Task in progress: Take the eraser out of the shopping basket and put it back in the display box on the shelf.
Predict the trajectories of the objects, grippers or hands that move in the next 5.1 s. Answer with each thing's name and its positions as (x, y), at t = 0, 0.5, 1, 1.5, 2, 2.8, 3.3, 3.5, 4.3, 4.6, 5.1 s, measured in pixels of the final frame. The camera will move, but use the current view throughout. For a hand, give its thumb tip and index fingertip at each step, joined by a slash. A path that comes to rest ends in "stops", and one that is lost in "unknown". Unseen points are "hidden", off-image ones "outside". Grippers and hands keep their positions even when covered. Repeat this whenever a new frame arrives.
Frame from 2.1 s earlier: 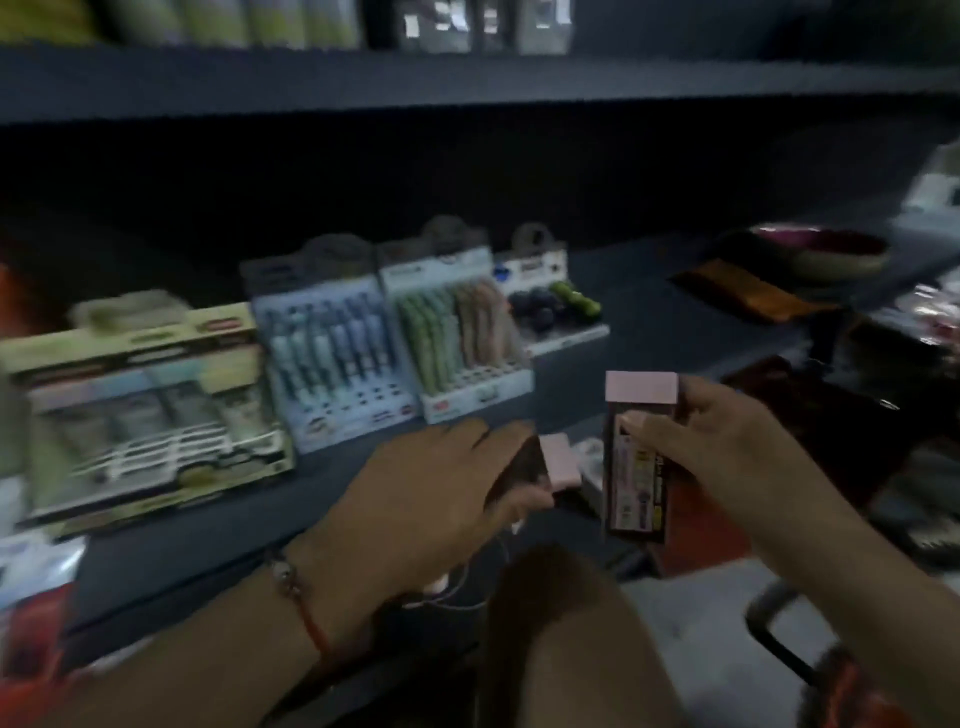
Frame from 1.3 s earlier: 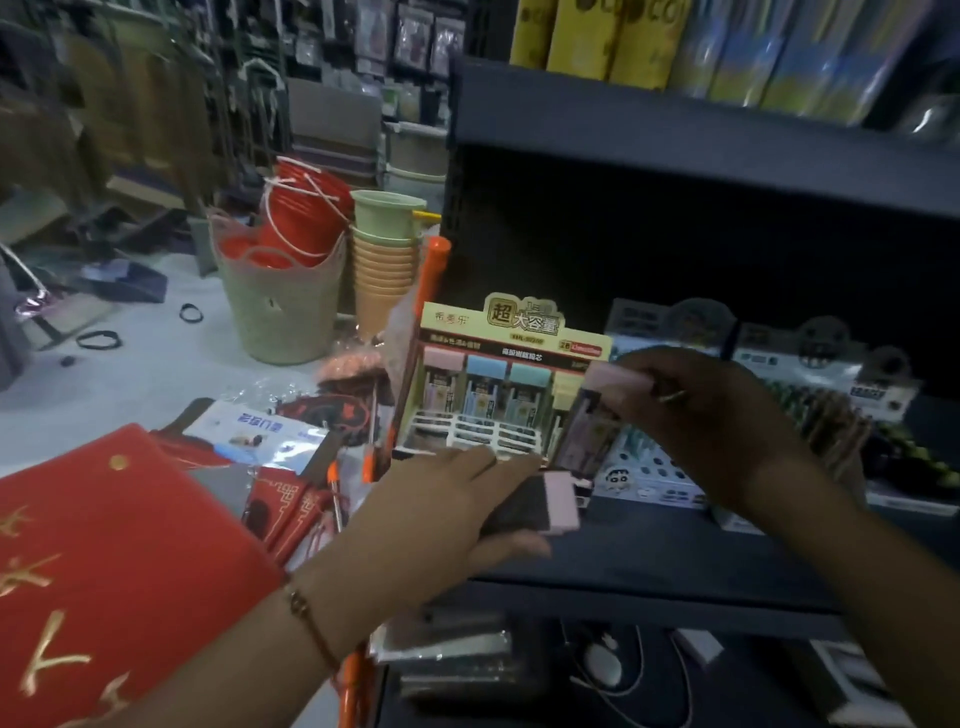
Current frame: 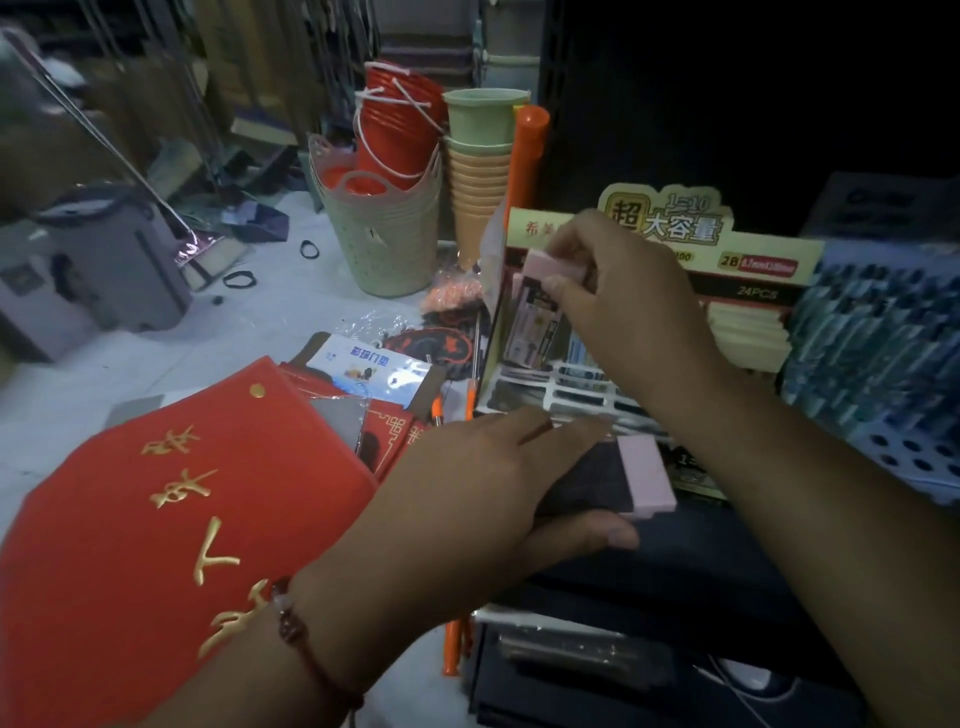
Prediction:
pink-capped lead refill case: (540, 311) (533, 329) (524, 303) (524, 303) (524, 303) (524, 303) hidden hidden hidden hidden hidden
pink-capped lead refill case: (607, 479) (518, 472) (471, 371) (549, 372) (560, 301) (544, 328) (528, 341) (523, 350) (519, 339) stops
pink-capped lead refill case: hidden hidden (466, 364) (471, 371) (509, 439) (529, 456) (529, 455) (528, 454) (514, 435) (501, 407) (526, 407)
left hand: (630, 513)/(601, 409) (544, 507)/(538, 420) (470, 347)/(493, 408) (480, 353)/(497, 382) (536, 477)/(535, 386) (552, 485)/(549, 410) (552, 487)/(549, 406) (551, 488)/(552, 404) (531, 438)/(549, 407) (511, 410)/(515, 436) (500, 418)/(520, 374)
right hand: (549, 275)/(549, 251) (540, 296)/(533, 278) (501, 390)/(477, 315) (567, 313)/(556, 289) (604, 258)/(596, 224) (549, 291)/(539, 254) (532, 302)/(515, 262) (527, 310)/(511, 275) (564, 391)/(490, 378) (508, 414)/(492, 394) (528, 369)/(521, 324)

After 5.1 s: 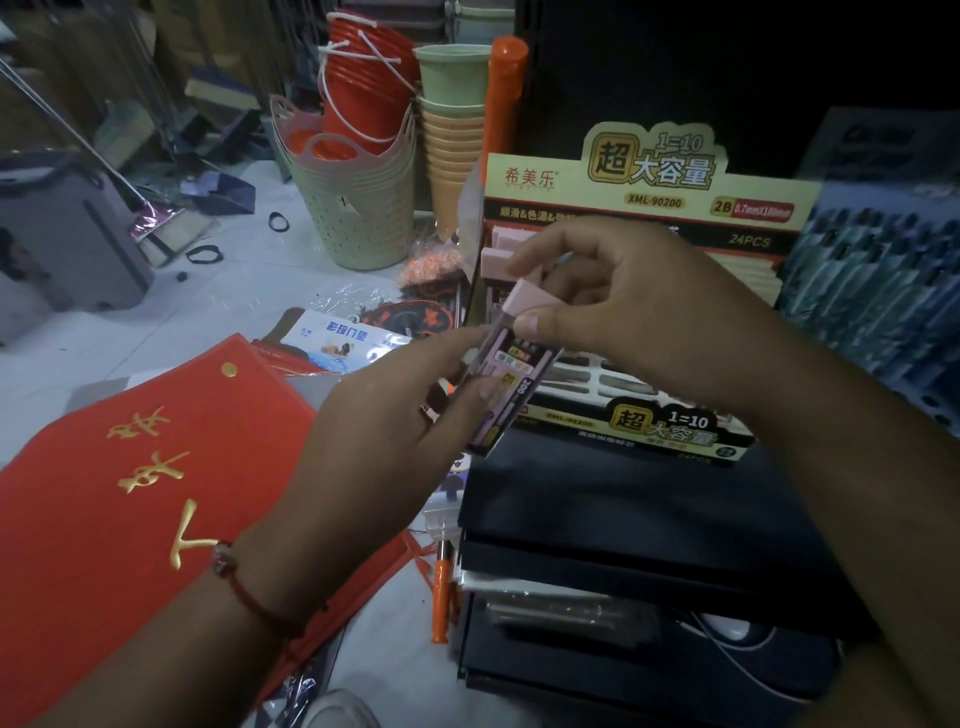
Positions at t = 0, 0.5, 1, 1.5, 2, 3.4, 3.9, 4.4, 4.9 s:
pink-capped lead refill case: (510, 368) (531, 296) (508, 317) (506, 309) stops
left hand: (483, 379)/(503, 331) (501, 429)/(494, 383) (511, 450)/(507, 404) (639, 515)/(622, 456) unknown
right hand: (512, 323)/(503, 274) (531, 247)/(527, 216) (506, 276)/(499, 243) (594, 302)/(598, 230) unknown

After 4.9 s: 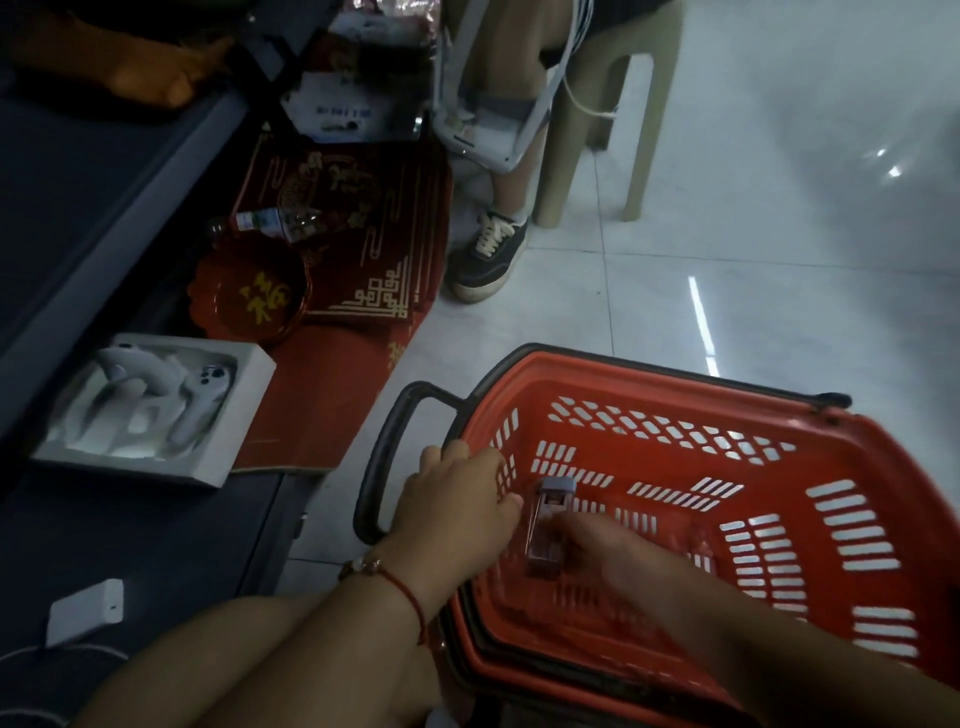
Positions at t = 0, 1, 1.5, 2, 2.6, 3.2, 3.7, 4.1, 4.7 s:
blue-capped lead refill case: (550, 521) (406, 662) hidden hidden hidden hidden hidden hidden hidden
left hand: (520, 482)/(505, 454) (333, 498)/(455, 493) unknown
right hand: (542, 526)/(536, 526) (407, 544)/(373, 506) unknown

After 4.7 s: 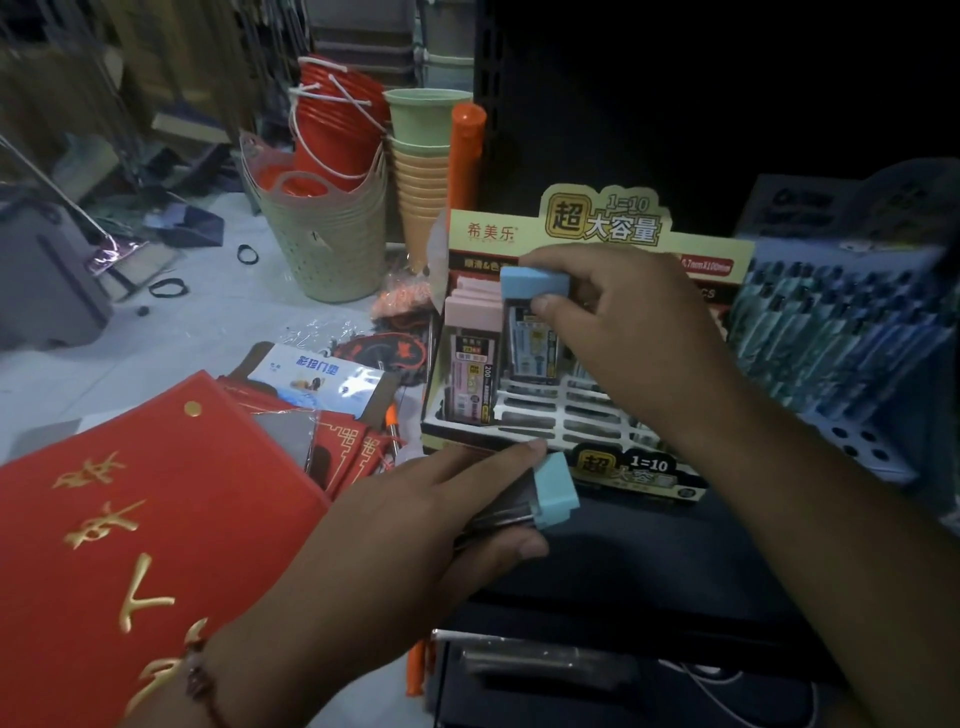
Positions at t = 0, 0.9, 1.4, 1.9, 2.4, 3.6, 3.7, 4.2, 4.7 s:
blue-capped lead refill case: (533, 326) (540, 341) (554, 340) stops
teal-capped lead refill case: (518, 500) (540, 478) (546, 465) (619, 450) (641, 453) (677, 314) (664, 314) (620, 343) (637, 331)
teal-capped lead refill case: hidden hidden hidden (555, 405) (558, 403) (565, 462) (565, 465) (570, 474) (579, 475)
left hand: (544, 530)/(547, 427) (567, 504)/(572, 395) (556, 464)/(566, 387) (585, 416)/(610, 424) (574, 391)/(608, 408) (589, 481)/(587, 394) (587, 486)/(585, 396) (599, 503)/(598, 405) (608, 501)/(605, 405)
right hand: (543, 293)/(525, 247) (563, 324)/(536, 275) (595, 472)/(521, 385) (582, 445)/(575, 335) (611, 403)/(607, 308) (672, 272)/(672, 233) (652, 275)/(646, 230) (607, 312)/(593, 273) (627, 308)/(614, 301)

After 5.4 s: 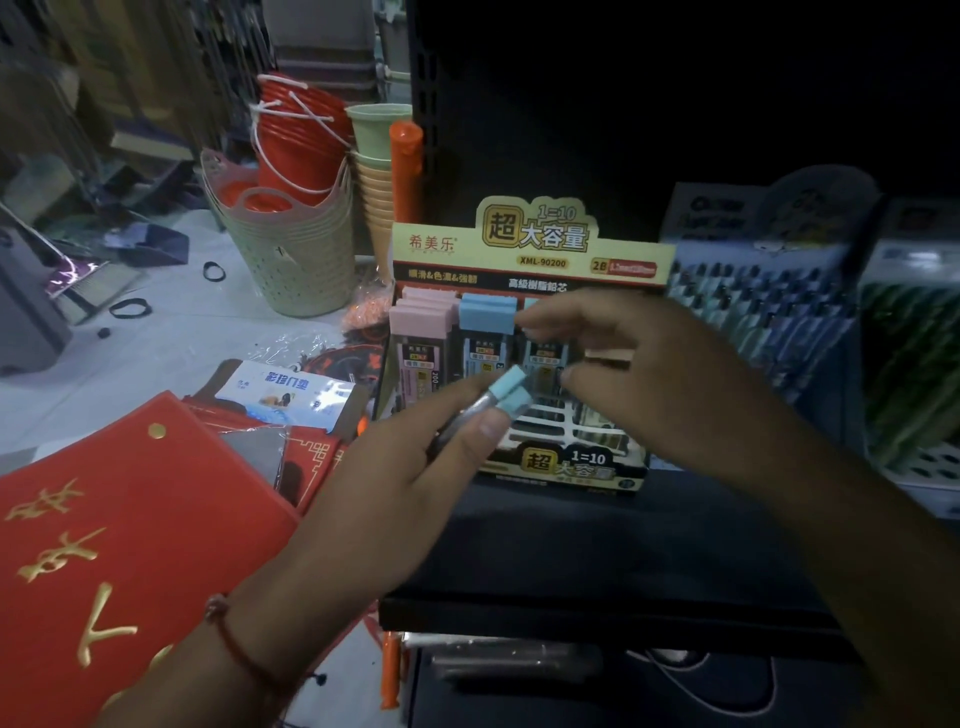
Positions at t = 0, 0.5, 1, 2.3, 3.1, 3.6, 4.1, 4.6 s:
teal-capped lead refill case: (487, 420) (562, 449) (572, 406) (557, 350) (537, 366) (545, 351) stops
teal-capped lead refill case: (475, 405) (508, 406) (476, 407) (493, 432) (481, 434) (481, 428) (492, 423) (530, 442)
left hand: (495, 414)/(518, 376) (525, 402)/(567, 401) (479, 402)/(523, 420) (509, 458)/(506, 375) (495, 462)/(495, 383) (498, 444)/(501, 371) (501, 423)/(527, 408) (523, 436)/(531, 407)
right hand: (559, 370)/(515, 316) (534, 428)/(525, 341) (570, 353)/(560, 319) (565, 324)/(542, 276) (553, 340)/(552, 313) (558, 348)/(545, 303) (534, 405)/(505, 367) (556, 395)/(528, 365)

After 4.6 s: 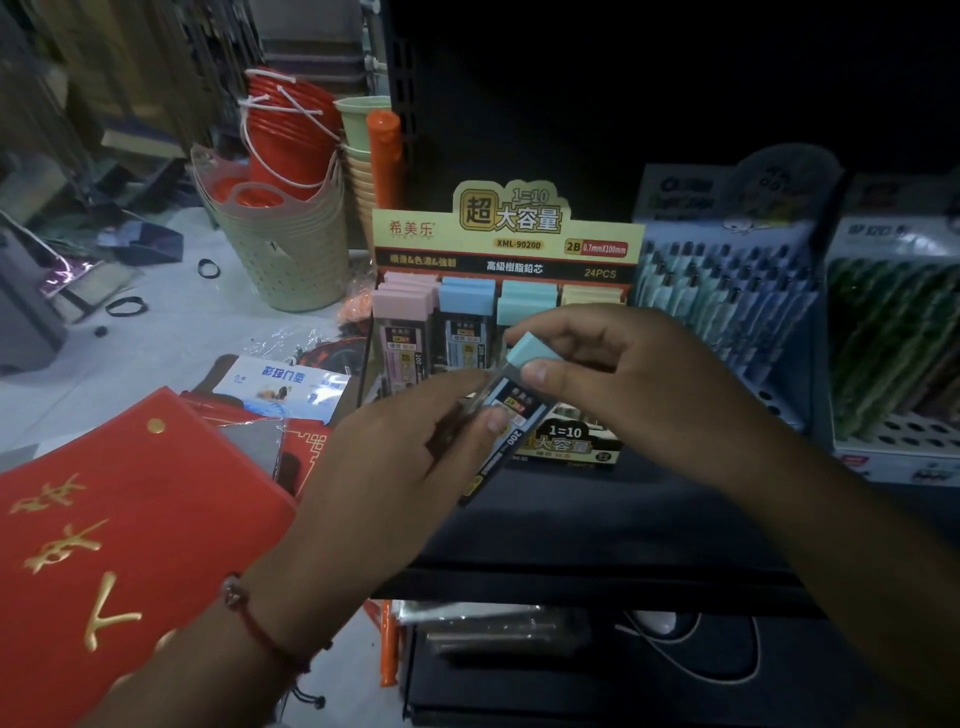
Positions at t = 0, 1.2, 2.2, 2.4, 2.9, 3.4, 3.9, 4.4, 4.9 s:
teal-capped lead refill case: (502, 413) (534, 344) (508, 359) (521, 363) (534, 342) stops
blue pen display box: (727, 300) (727, 300) (727, 300) (727, 300) (727, 300) (727, 300) (727, 300) (722, 301) (754, 297)
left hand: (495, 407)/(504, 380) (496, 495)/(480, 428) (495, 501)/(487, 417) (495, 502)/(484, 420) (496, 489)/(487, 400) (526, 499)/(496, 405) (509, 428)/(484, 366) (509, 404)/(497, 357) (551, 396)/(527, 347)
right hand: (526, 368)/(499, 340) (520, 297)/(508, 270) (487, 315)/(476, 292) (506, 319)/(504, 291) (551, 394)/(534, 341) (547, 499)/(534, 416) (637, 422)/(648, 384) (629, 433)/(657, 356) (666, 438)/(685, 359)

